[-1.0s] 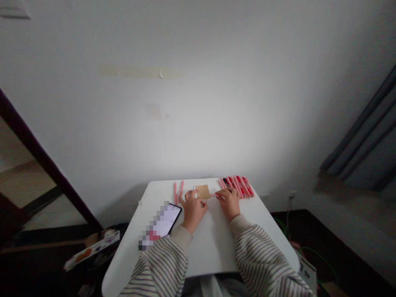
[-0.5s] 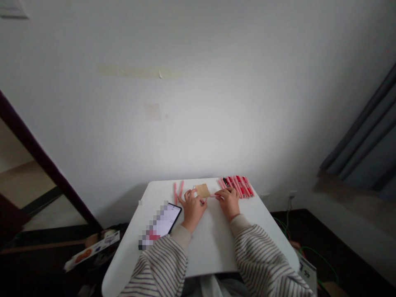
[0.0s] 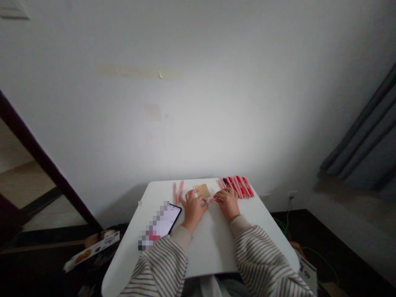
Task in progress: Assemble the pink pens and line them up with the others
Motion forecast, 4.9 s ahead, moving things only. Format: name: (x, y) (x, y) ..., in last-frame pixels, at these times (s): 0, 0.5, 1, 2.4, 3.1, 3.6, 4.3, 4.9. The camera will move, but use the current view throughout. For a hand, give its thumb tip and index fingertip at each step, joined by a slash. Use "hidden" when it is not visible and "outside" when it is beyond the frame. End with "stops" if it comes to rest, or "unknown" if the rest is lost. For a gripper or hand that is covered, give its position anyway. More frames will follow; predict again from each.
pink pen barrel: hidden hidden hidden hidden hidden (192, 196) (195, 192) (202, 197)
white pen refill: hidden hidden hidden (193, 189) (193, 189) (193, 190) (198, 187) (209, 193)
left hand: (207, 203)/(205, 202) (209, 203)/(208, 200) (209, 203)/(209, 202) (198, 199)/(197, 197) (194, 200)/(193, 195) (191, 199)/(188, 196) (192, 197)/(191, 195) (201, 198)/(199, 197)

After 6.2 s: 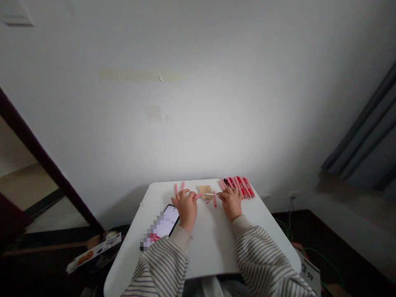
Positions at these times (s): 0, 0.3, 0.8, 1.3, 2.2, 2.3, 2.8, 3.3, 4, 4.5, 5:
white pen refill: (210, 194) (211, 192) (212, 192) (211, 193) (209, 197) (209, 196) (210, 195) (210, 195) (207, 199) (202, 190) (194, 192)
left hand: (196, 197)/(196, 197) (194, 197)/(193, 197) (190, 198)/(187, 198) (194, 199)/(191, 197) (199, 199)/(200, 197) (197, 198)/(198, 197) (194, 201)/(194, 201) (194, 202)/(194, 201) (201, 202)/(201, 199) (194, 197)/(194, 198) (193, 201)/(192, 199)

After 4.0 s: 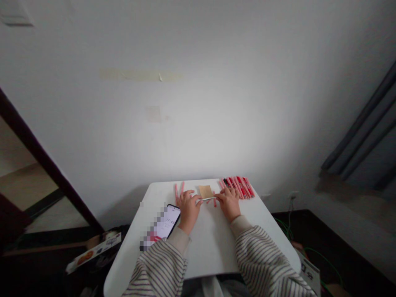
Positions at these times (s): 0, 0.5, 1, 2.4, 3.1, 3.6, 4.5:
white pen refill: (207, 199) (202, 190) (193, 192) stops
left hand: (201, 202)/(201, 199) (193, 198)/(194, 198) (193, 201)/(192, 199) (194, 208)/(189, 201) (194, 208)/(189, 204) (194, 208)/(189, 203) (201, 204)/(200, 200)

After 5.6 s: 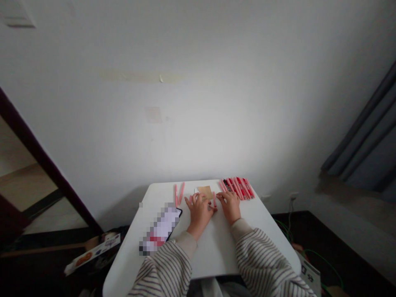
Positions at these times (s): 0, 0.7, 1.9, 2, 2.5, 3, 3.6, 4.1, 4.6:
left hand: (214, 209)/(211, 205) (207, 205)/(208, 205) stops
right hand: (218, 195)/(217, 196) (220, 194)/(218, 195) (214, 199)/(213, 200) stops

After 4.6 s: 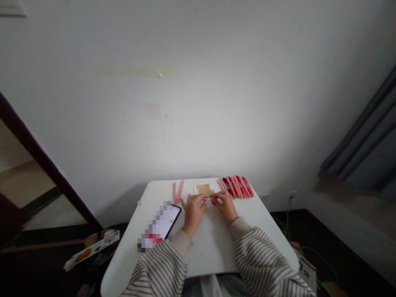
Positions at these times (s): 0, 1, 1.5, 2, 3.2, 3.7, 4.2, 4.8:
left hand: (206, 202)/(207, 197) (203, 200)/(204, 196) (203, 200)/(204, 196) (202, 200)/(204, 196) (205, 201)/(205, 197) (201, 201)/(201, 196) (197, 202)/(195, 198) (194, 203)/(193, 199)

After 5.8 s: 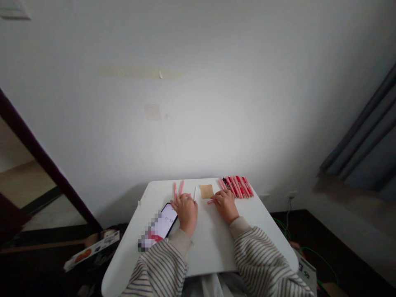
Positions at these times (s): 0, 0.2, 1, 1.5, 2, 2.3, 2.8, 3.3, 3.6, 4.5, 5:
white pen refill: (195, 193) (192, 191) (207, 200) (210, 196) (210, 196) (209, 197) stops
left hand: (193, 202)/(192, 197) (192, 201)/(193, 197) (201, 201)/(200, 200) (190, 200)/(191, 197) (190, 199)/(191, 197) (191, 200)/(192, 198) (192, 200)/(193, 201) (197, 199)/(198, 199) stops

